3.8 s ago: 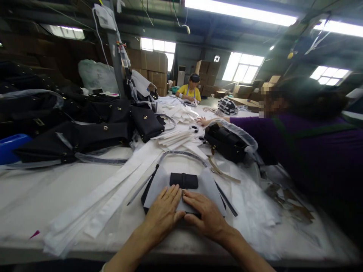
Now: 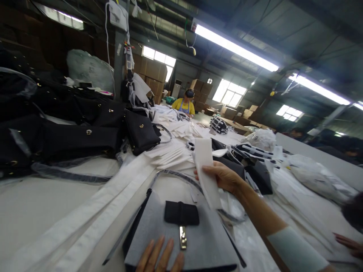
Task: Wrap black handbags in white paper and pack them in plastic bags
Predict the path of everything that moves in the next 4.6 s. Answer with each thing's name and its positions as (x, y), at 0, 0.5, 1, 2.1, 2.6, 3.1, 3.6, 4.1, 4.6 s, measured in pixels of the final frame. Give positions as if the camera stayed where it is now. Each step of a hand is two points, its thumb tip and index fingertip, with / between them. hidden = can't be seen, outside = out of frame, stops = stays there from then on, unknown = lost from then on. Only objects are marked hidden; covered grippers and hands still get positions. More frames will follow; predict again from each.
folded white paper pad: (206, 171) (195, 198) outside hidden hidden hidden hidden hidden hidden
folded white paper pad: hidden (224, 162) (224, 162) (224, 162) (220, 156) (219, 158) (181, 240) (186, 247) (191, 245)
right hand: (203, 167)/(199, 166) (196, 207)/(196, 205) outside outside (217, 176)/(216, 165) (223, 168)/(220, 166) (191, 226)/(181, 219) (183, 264)/(178, 235) outside/(181, 236)

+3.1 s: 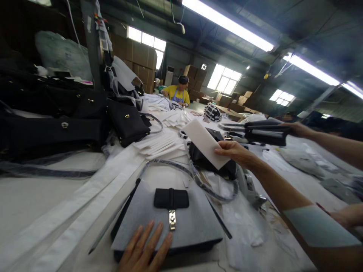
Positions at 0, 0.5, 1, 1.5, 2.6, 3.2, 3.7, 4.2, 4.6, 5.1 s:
black handbag with gold clasp and white wrap: (169, 217) (169, 221) (169, 222) (169, 220) (169, 219) (171, 220) (178, 224) (178, 221) (176, 227) (173, 225)
folded white paper pad: (206, 143) (164, 225) (168, 231) (173, 229) (172, 231) (170, 234) (170, 238) (171, 233) (167, 244) (163, 248)
left hand: (157, 259)/(171, 240) (152, 260)/(172, 239) (149, 269)/(167, 248) (159, 243)/(170, 223) (159, 234)/(173, 215) (166, 237)/(173, 220) (169, 248)/(173, 224) (173, 245)/(173, 221) (170, 251)/(171, 225) (169, 255)/(171, 225)
right hand: (211, 153)/(209, 152) (179, 210)/(170, 205) (170, 244)/(166, 220) (169, 257)/(169, 220) (177, 223)/(175, 220) (180, 238)/(173, 228) outside outside outside outside

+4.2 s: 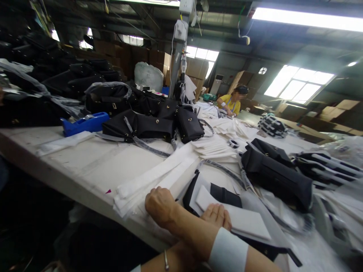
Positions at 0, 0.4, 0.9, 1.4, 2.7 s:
right hand: (152, 204)/(151, 206) (156, 200)/(155, 200) (154, 200)/(154, 201) (155, 205)/(155, 206) (149, 247)/(154, 222)

